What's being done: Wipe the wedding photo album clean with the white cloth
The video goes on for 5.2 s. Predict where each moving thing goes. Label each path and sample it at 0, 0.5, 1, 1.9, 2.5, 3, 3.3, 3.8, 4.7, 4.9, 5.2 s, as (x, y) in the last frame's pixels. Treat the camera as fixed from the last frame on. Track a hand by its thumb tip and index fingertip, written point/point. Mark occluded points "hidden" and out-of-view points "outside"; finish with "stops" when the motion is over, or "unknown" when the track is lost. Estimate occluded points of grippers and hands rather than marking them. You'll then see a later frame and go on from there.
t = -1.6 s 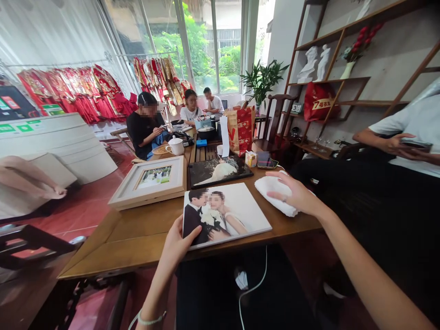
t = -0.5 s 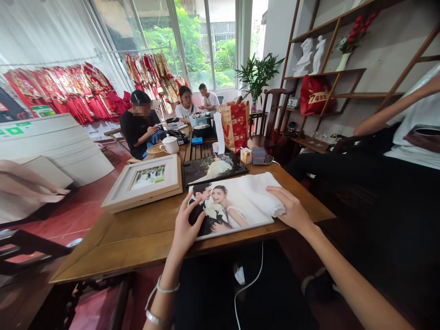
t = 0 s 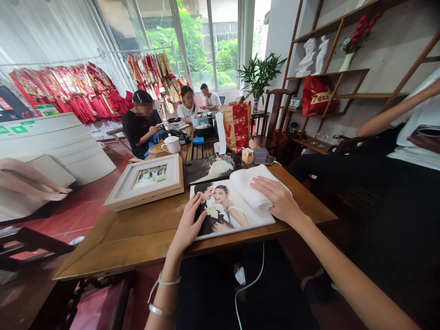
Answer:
folded white cloth: (260, 190) (251, 189) (262, 214) (256, 220) (247, 183) (259, 212) (251, 189) (253, 194) (247, 179) (248, 193) (251, 212)
right hand: (266, 201)/(249, 187) (243, 205)/(230, 187) (269, 238)/(238, 214) (265, 247)/(233, 222) (240, 195)/(230, 181) (265, 238)/(236, 214) (245, 202)/(233, 187) (250, 209)/(233, 191) (238, 190)/(231, 177) (248, 213)/(229, 194) (257, 238)/(229, 214)

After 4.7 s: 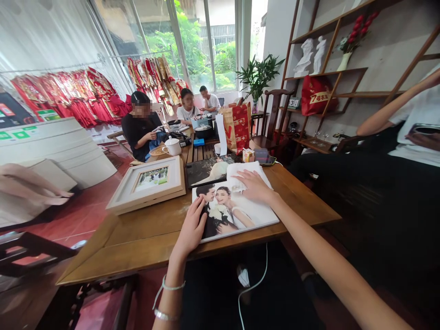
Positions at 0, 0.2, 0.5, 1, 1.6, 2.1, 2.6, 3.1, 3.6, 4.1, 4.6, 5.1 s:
folded white cloth: (248, 180) (250, 194) (254, 213) (238, 188) (239, 204) (234, 202) (232, 227) (225, 188) (225, 193) (234, 197) (227, 194) (231, 213)
left hand: (206, 213)/(209, 197) (206, 213)/(208, 198) (206, 213)/(209, 198) (206, 213)/(207, 197) (205, 213)/(208, 197) (205, 210)/(208, 197) (200, 206)/(205, 197) (205, 212)/(208, 198) stops
right hand: (240, 191)/(232, 177) (250, 213)/(231, 195) (260, 239)/(231, 215) (228, 201)/(220, 185) (236, 229)/(218, 207) (228, 225)/(213, 203) (230, 254)/(208, 230) (229, 202)/(212, 193) (230, 208)/(210, 200) (238, 217)/(218, 202) (228, 214)/(210, 200) (233, 238)/(212, 217)

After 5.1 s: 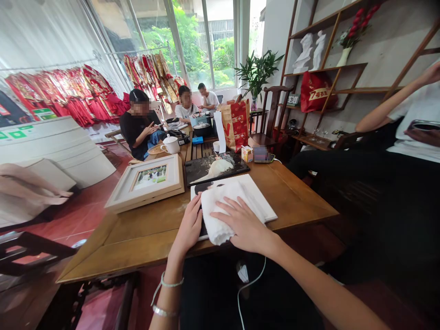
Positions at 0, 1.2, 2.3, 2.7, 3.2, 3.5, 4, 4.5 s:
folded white cloth: (230, 211) (232, 188) (238, 182) (242, 194) (248, 197) (244, 180) (253, 202) (253, 190)
right hand: (231, 235)/(210, 215) (233, 205)/(216, 192) (235, 197)/(222, 184) (244, 215)/(223, 197) (252, 218)/(229, 200) (239, 193)/(228, 180) (258, 225)/(233, 203) (253, 208)/(235, 191)

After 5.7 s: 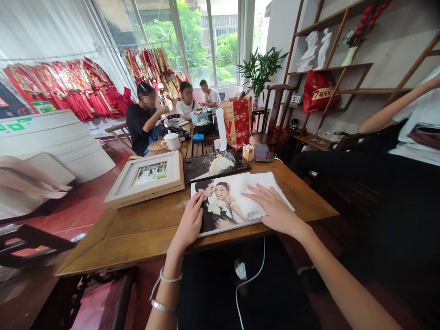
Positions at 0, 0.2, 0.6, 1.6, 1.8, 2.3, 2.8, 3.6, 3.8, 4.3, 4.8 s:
folded white cloth: (262, 195) (254, 184) (250, 180) (247, 183) (248, 185) (249, 206) (239, 179) (240, 202) (234, 190) (233, 188) (236, 208)
right hand: (267, 217)/(243, 196) (252, 197)/(237, 182) (249, 195)/(234, 179) (243, 200)/(230, 183) (242, 202)/(231, 185) (251, 232)/(228, 208) (234, 194)/(223, 180) (240, 223)/(219, 204) (233, 211)/(216, 193) (230, 208)/(215, 191) (235, 233)/(216, 210)

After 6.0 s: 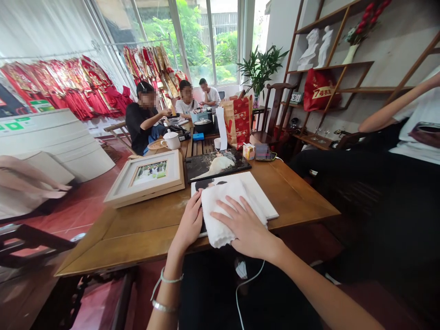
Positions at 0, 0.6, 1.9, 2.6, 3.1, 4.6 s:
folded white cloth: (232, 213) (227, 180) (228, 178) (234, 194) (234, 188) (251, 209)
right hand: (232, 238)/(211, 215) (221, 197)/(209, 183) (219, 194)/(211, 179) (235, 216)/(216, 197) (230, 205)/(216, 188) (260, 235)/(231, 211)

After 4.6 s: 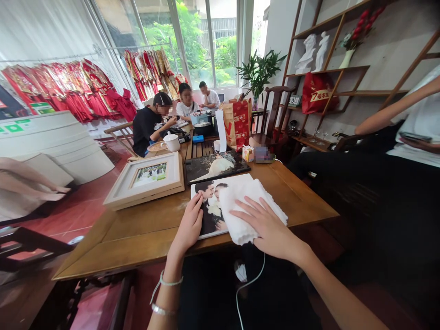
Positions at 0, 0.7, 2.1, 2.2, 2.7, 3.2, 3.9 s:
folded white cloth: (251, 211) (242, 178) (250, 181) (253, 186) (262, 202) (249, 179) (259, 203)
right hand: (260, 237)/(231, 214) (238, 190)/(227, 177) (245, 196)/(234, 181) (251, 204)/(237, 187) (267, 224)/(243, 203) (245, 192)/(234, 178) (264, 227)/(240, 204)

